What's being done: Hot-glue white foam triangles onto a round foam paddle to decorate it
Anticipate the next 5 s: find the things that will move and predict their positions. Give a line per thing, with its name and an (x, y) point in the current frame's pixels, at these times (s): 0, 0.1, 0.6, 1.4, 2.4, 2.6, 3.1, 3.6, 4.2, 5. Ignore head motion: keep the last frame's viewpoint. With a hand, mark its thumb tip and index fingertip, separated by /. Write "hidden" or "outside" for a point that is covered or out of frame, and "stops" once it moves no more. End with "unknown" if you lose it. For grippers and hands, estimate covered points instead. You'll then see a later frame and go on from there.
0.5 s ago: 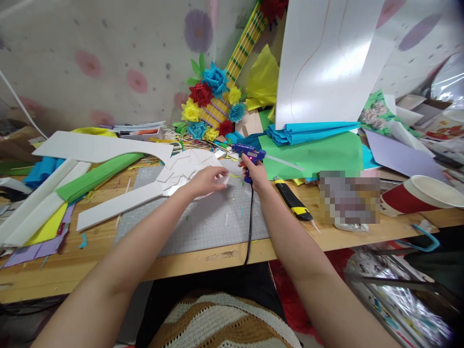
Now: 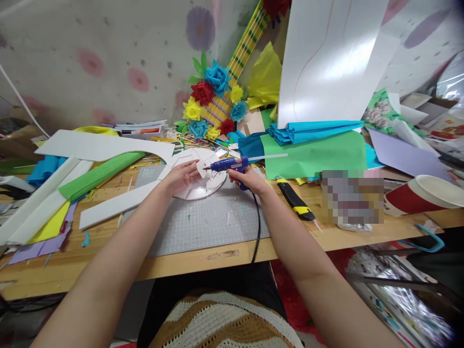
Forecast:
blue hot glue gun: (232, 165) (232, 166) (236, 161) (238, 158) stops
small white foam piece: (202, 168) (202, 169) (205, 172) (180, 155) (181, 159) (181, 159) (175, 158) (172, 159) (177, 162) (176, 167)
left hand: (199, 164)/(201, 161) (200, 164)/(201, 160) (202, 165)/(206, 162) (187, 165)/(187, 149) (184, 165)/(185, 151) (185, 165)/(183, 151) (178, 165)/(175, 152) (173, 160)/(173, 153) (178, 167)/(181, 158) (175, 170)/(177, 166)
right hand: (226, 171)/(231, 177) (225, 172)/(232, 178) (227, 168)/(237, 173) (233, 164)/(234, 171) stops

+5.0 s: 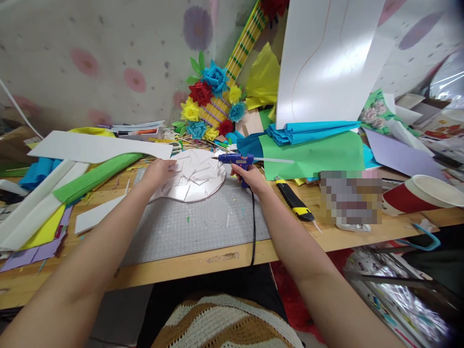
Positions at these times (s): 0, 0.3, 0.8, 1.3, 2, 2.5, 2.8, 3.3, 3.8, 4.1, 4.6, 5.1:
blue hot glue gun: (237, 159) (238, 160) (238, 159) (239, 158) (238, 158) (239, 158) (240, 159) (249, 156) stops
round white foam paddle: (191, 177) (191, 177) (191, 177) (191, 177) (191, 177) (191, 177) (191, 177) (191, 177) (189, 177) (191, 179) (200, 190) (200, 190)
small white foam piece: (174, 168) (174, 171) (168, 168) (161, 165) (164, 171) (166, 173) (168, 172) (170, 171) hidden hidden hidden hidden
left hand: (174, 172)/(176, 168) (177, 173)/(178, 175) (173, 174)/(181, 173) (163, 161)/(162, 160) (169, 173)/(170, 168) (170, 171)/(171, 172) (169, 172)/(176, 167) (169, 174)/(176, 165) (154, 199)/(157, 169) (153, 195)/(159, 171) (180, 160)/(176, 152) (217, 157)/(218, 152)
right hand: (231, 164)/(233, 173) (231, 164)/(233, 173) (232, 164)/(234, 172) (232, 163)/(234, 171) (232, 163)/(234, 172) (232, 163)/(234, 171) (232, 162)/(235, 171) (240, 156)/(241, 165) stops

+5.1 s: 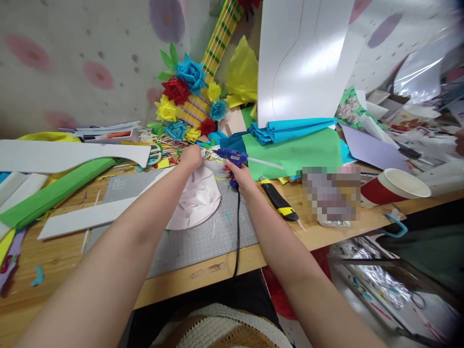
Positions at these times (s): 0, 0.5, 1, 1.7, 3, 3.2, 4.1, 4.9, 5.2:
blue hot glue gun: (233, 158) (224, 161) (213, 170) (214, 169) (212, 174) (221, 164) (234, 157) (243, 156) (246, 153)
small white foam triangle: (202, 154) (180, 156) (168, 172) (179, 179) (179, 174) (171, 158) (183, 171) hidden hidden
left hand: (200, 159)/(201, 154) (176, 153)/(185, 153) (172, 170)/(175, 167) (181, 176)/(183, 175) (180, 170)/(184, 169) (176, 164)/(177, 162) (188, 177)/(189, 172) (204, 161)/(206, 157) (216, 159)/(219, 156)
right hand: (224, 158)/(227, 165) (215, 165)/(218, 173) (206, 178)/(213, 184) (207, 175)/(216, 182) (206, 183)/(213, 188) (213, 171)/(216, 178) (224, 157)/(225, 166) (235, 154)/(236, 161) (237, 152)/(237, 159)

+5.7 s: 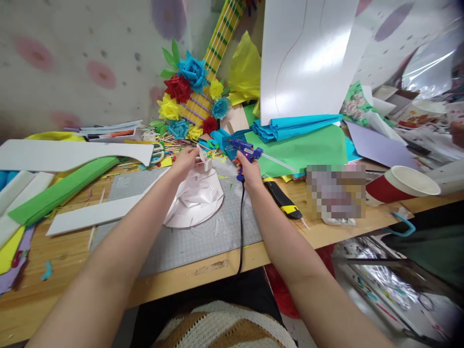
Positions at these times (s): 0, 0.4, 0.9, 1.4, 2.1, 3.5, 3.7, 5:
blue hot glue gun: (246, 151) (229, 158) (217, 168) (221, 165) (210, 175) (222, 162) (222, 162) (225, 159)
small white foam scrap: (202, 157) (181, 162) (172, 174) (158, 173) (179, 182) (180, 189) (180, 189) hidden
small white foam rectangle: hidden hidden hidden hidden (142, 185) (142, 185) (142, 185) (130, 169)
left hand: (200, 148)/(204, 151) (176, 157)/(181, 159) (165, 162)/(168, 167) (157, 165)/(158, 165) (179, 172)/(180, 179) (175, 195)/(176, 189) (176, 195)/(176, 187) (137, 173)/(134, 170)
right hand: (237, 150)/(237, 157) (219, 162)/(223, 170) (210, 176)/(218, 181) (212, 171)/(219, 177) (203, 183)/(214, 188) (214, 169)/(218, 175) (214, 169)/(218, 175) (218, 164)/(219, 171)

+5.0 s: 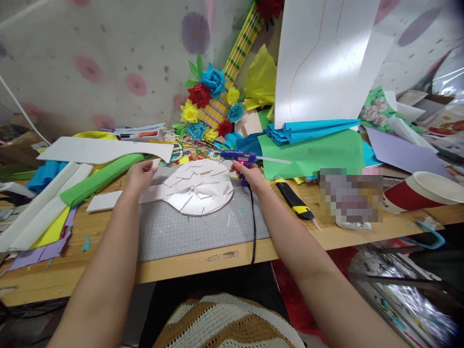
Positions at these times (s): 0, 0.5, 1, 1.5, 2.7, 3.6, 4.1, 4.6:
blue hot glue gun: (240, 158) (224, 170) (216, 177) (224, 170) (245, 157) (244, 159) stops
small white foam rectangle: (155, 163) (181, 174) (186, 179) (191, 181) (208, 176) stops
left hand: (160, 168)/(158, 165) (181, 176)/(183, 176) (187, 182)/(188, 178) (192, 184)/(194, 182) (205, 181)/(209, 177) (206, 177)/(209, 178) (205, 178)/(209, 178) (202, 177)/(208, 177)
right hand: (233, 161)/(233, 169) (217, 177)/(223, 183) (210, 185)/(218, 190) (215, 178)/(224, 182) (234, 157)/(237, 167) stops

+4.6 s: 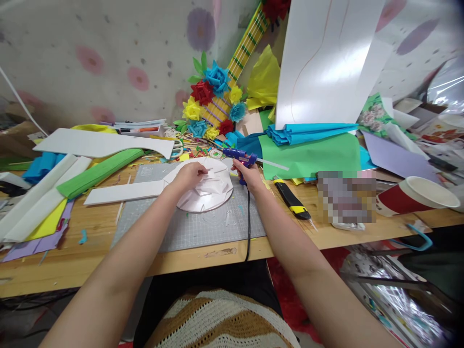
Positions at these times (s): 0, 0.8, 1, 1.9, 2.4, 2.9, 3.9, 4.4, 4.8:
blue hot glue gun: (241, 158) (243, 159) (243, 159) (245, 159) (242, 160) (244, 160) (244, 164) (246, 167) (248, 169)
round white foam paddle: (197, 186) (197, 186) (197, 186) (197, 186) (195, 185) (193, 168) (205, 145) stops
long white foam board offcut: (102, 143) (102, 143) (102, 143) (102, 143) (102, 143) (102, 143) (99, 141) (88, 133) (75, 176)
left hand: (202, 174)/(208, 175) (195, 173)/(203, 168) (196, 178)/(201, 172) (172, 171)/(172, 169) (152, 199)/(154, 174) (154, 183)/(154, 165) (159, 153)/(158, 136) (153, 134)/(147, 117) (172, 149)/(158, 131)
right hand: (232, 159)/(234, 167) (234, 159)/(236, 166) (233, 160)/(235, 167) (237, 159)/(238, 164) (235, 162)/(236, 164) (237, 163)/(240, 164) (235, 169)/(241, 173) (239, 177)/(243, 174) (244, 182)/(248, 174)

